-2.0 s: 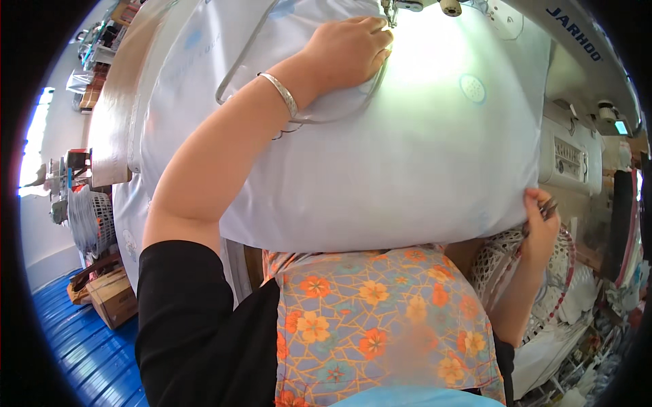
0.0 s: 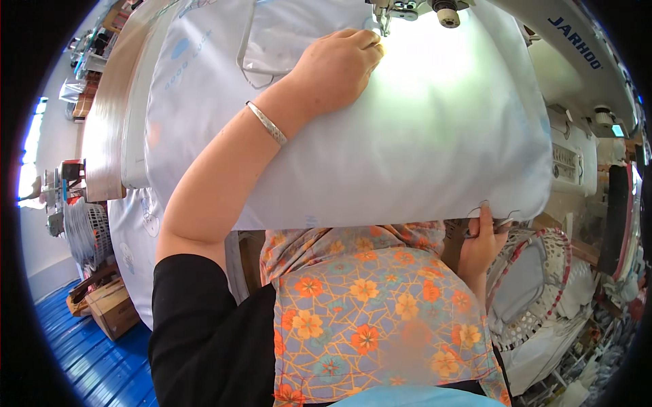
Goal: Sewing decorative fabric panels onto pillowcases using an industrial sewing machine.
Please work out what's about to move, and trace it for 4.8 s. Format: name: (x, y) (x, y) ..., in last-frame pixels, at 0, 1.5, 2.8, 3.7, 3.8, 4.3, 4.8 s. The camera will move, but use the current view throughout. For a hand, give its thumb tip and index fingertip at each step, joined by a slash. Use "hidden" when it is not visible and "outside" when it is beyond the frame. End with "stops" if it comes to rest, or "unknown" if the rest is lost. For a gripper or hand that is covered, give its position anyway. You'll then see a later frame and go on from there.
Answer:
white puppy-print fabric panel: (367, 117) (350, 122) (334, 129) (322, 122) (324, 117) (324, 113) (327, 99)
gray-trimmed fabric pocket: (295, 36) (294, 59) (287, 61) (299, 56) (298, 51) (303, 44) (306, 32)
metal thread snips: (494, 228) (431, 215) (522, 108) (401, 103) (400, 96) (401, 105) (407, 86)
left hand: (370, 62)/(381, 53) (362, 48)/(365, 43) (379, 70)/(381, 51) (214, 121)/(230, 100) (214, 117)/(229, 96) (214, 111)/(230, 89) (215, 94)/(233, 73)
right hand: (485, 206)/(494, 208) (407, 210)/(407, 202) (506, 104)/(504, 92) (407, 96)/(390, 85) (407, 91)/(390, 80) (404, 95)/(393, 86) (406, 83)/(391, 67)

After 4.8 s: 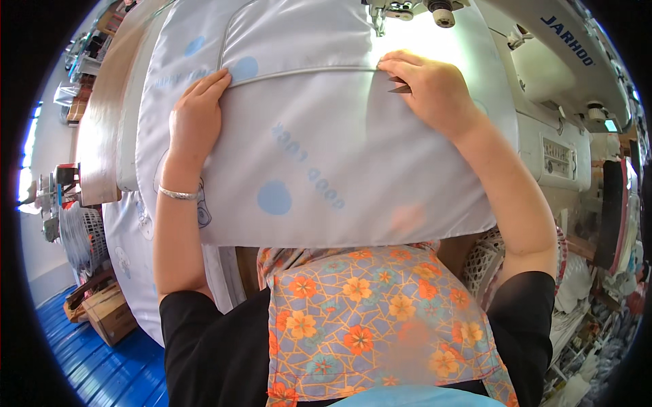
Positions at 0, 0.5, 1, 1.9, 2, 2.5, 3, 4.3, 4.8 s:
white puppy-print fabric panel: (321, 100) (319, 80) (312, 84) (277, 91) (277, 91) (277, 91) (277, 59) hidden hidden
white puppy-print fabric panel: (129, 254) (129, 254) (129, 254) (129, 254) (129, 254) (129, 254) (129, 254) (148, 270) (163, 177)
gray-trimmed fabric pocket: (301, 33) (301, 17) (293, 22) (287, 6) (286, 5) (272, 6) outside hidden hidden
metal thread snips: (400, 85) (405, 62) (425, 59) (242, 52) (242, 52) (373, 72) (490, 89) hidden hidden
left hand: (209, 96)/(227, 75) (214, 68)/(232, 51) (207, 72)/(212, 54) (216, 59)/(215, 59) (217, 59)/(216, 58) (228, 89)/(223, 68) (337, 165)/(345, 145) (132, 261)/(137, 247) outside
right hand: (399, 83)/(384, 66) (404, 60)/(389, 47) (431, 58)/(420, 44) (238, 59)/(248, 45) (238, 59)/(248, 46) (357, 83)/(361, 62) (481, 83)/(481, 68) (495, 51)/(487, 43) (341, 176)/(300, 165)

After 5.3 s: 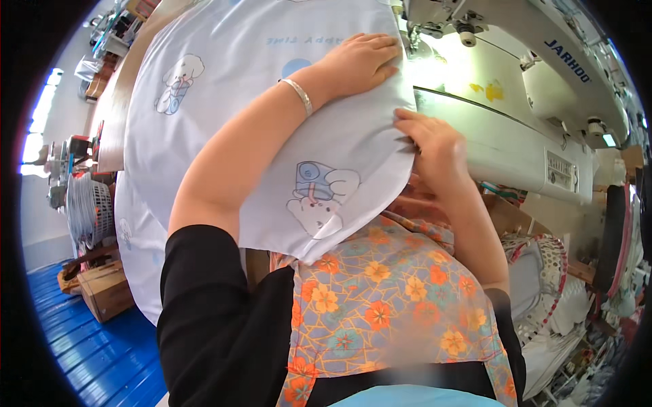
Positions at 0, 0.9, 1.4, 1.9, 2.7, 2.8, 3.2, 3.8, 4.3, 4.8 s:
white puppy-print fabric panel: (265, 142) (337, 125) (340, 130) (361, 122) (338, 142) (347, 136) (392, 145) (347, 151) stops
gray-trimmed fabric pocket: (522, 285) (522, 285) (522, 285) (522, 285) (522, 285) (522, 285) (514, 283) (472, 172) (345, 193) (378, 201)
metal thread snips: (413, 149) (512, 201) (510, 219) (508, 215) hidden hidden hidden hidden (412, 179) (470, 142)
left hand: (393, 67)/(401, 50) (173, 108)/(164, 103) (174, 120)/(167, 111) (169, 115)/(164, 107) (160, 121)/(157, 108) (157, 115)/(152, 102) (378, 116)/(392, 85) (446, 242)/(479, 227) (412, 112)/(413, 104) (415, 125)/(425, 122)
right hand: (415, 139)/(402, 122) (511, 195)/(507, 178) (505, 208)/(505, 195) (498, 204)/(504, 192) (460, 252)/(460, 244) (472, 246)/(473, 241) (491, 269)/(494, 270) (408, 199)/(409, 182) (389, 177)/(386, 165) (435, 133)/(434, 127)

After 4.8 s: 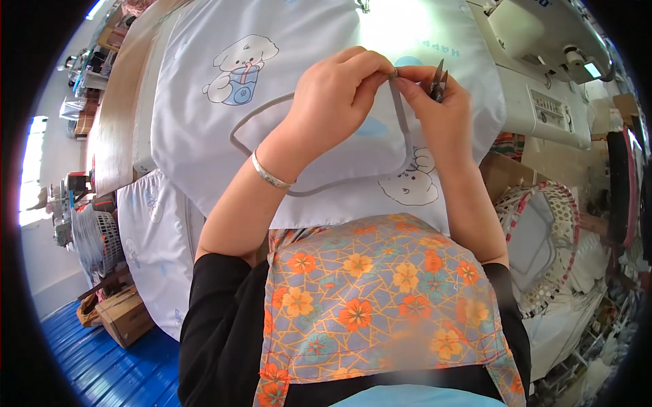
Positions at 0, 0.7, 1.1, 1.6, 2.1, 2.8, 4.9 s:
white puppy-print fabric panel: (326, 122) (326, 122) (326, 122) (323, 107) (323, 109) (315, 103) (348, 108)
gray-trimmed fabric pocket: (326, 137) (301, 71) (288, 57) (288, 48) (289, 43) (277, 41) (302, 28)
metal thread snips: (438, 83) (390, 10) (387, 33) (401, 49) (384, 67) (384, 59) (497, 174)
left hand: (375, 76)/(384, 71) (327, 32)/(334, 23) (366, 43)/(366, 27) (365, 34)/(365, 22) (322, 52)/(333, 40) (236, 80)/(234, 67) (367, 67)/(376, 50)
right hand: (399, 81)/(398, 76) (372, 17)/(379, 23) (384, 32)/(375, 22) (395, 49)/(382, 35) (398, 67)/(379, 54) (399, 58)/(379, 49) (481, 164)/(483, 163)

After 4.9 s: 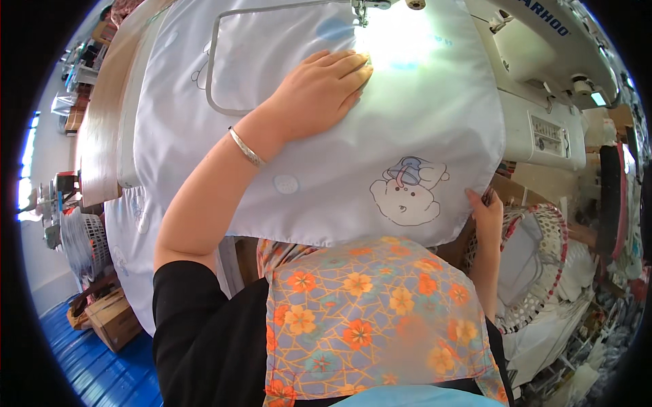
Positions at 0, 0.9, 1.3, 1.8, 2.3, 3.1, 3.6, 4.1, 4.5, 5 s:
white puppy-print fabric panel: (336, 127) (323, 119) (329, 112) (331, 107) (320, 99) (326, 104) (334, 116) (338, 115) (345, 110) (339, 112)
gray-trimmed fabric pocket: (285, 56) (277, 37) (273, 30) (269, 27) (273, 32) (268, 25) (273, 52) (273, 61) (284, 49) (278, 45)
metal thread snips: (488, 196) (455, 234) (496, 218) (516, 154) (516, 171) (479, 191) (532, 131) (503, 200) (523, 184) (501, 206)
left hand: (359, 88)/(369, 69) (354, 53)/(359, 45) (344, 50)/(356, 41) (338, 43)/(351, 39) (274, 85)/(285, 65) (330, 49)/(351, 31) (357, 63)/(360, 41) (353, 66)/(359, 48) (355, 59)/(361, 43) (355, 60)/(360, 46)
right hand: (472, 187)/(474, 185) (466, 215)/(466, 208) (476, 201)/(487, 191) (499, 150)/(519, 131) (500, 156)/(518, 142) (458, 175)/(481, 159) (511, 126)/(522, 104) (483, 188)/(490, 178) (508, 173)/(520, 154) (485, 195)/(494, 183)

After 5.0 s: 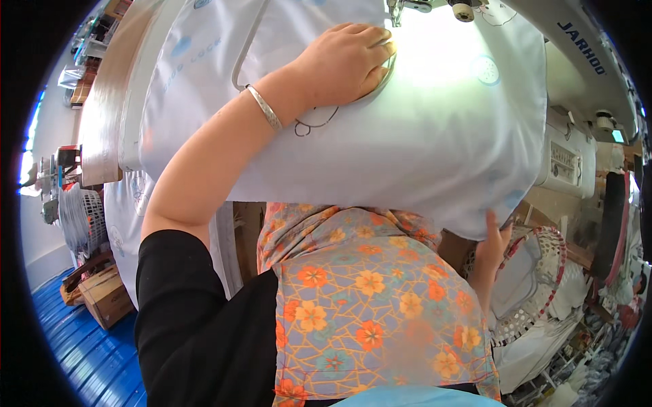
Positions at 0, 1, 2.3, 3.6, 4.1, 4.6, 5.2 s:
white puppy-print fabric panel: (357, 112) (362, 116) (346, 107) (335, 123) (320, 118) (320, 106) (322, 94)
gray-trimmed fabric pocket: (301, 36) (313, 30) (304, 25) (301, 36) (306, 45) (308, 37) (308, 25)
metal thread snips: (506, 224) (465, 240) (537, 166) (407, 100) (384, 106) (399, 98) (400, 85)
left hand: (383, 62)/(389, 47) (386, 82)/(391, 55) (378, 52)/(381, 36) (359, 77)/(365, 55) (216, 97)/(229, 85) (213, 96)/(231, 76) (214, 84)/(232, 66)
right hand: (492, 211)/(502, 200) (476, 216)/(480, 212) (516, 148)/(531, 141) (420, 95)/(407, 77) (399, 100)/(388, 91) (403, 90)/(394, 81) (404, 81)/(395, 68)

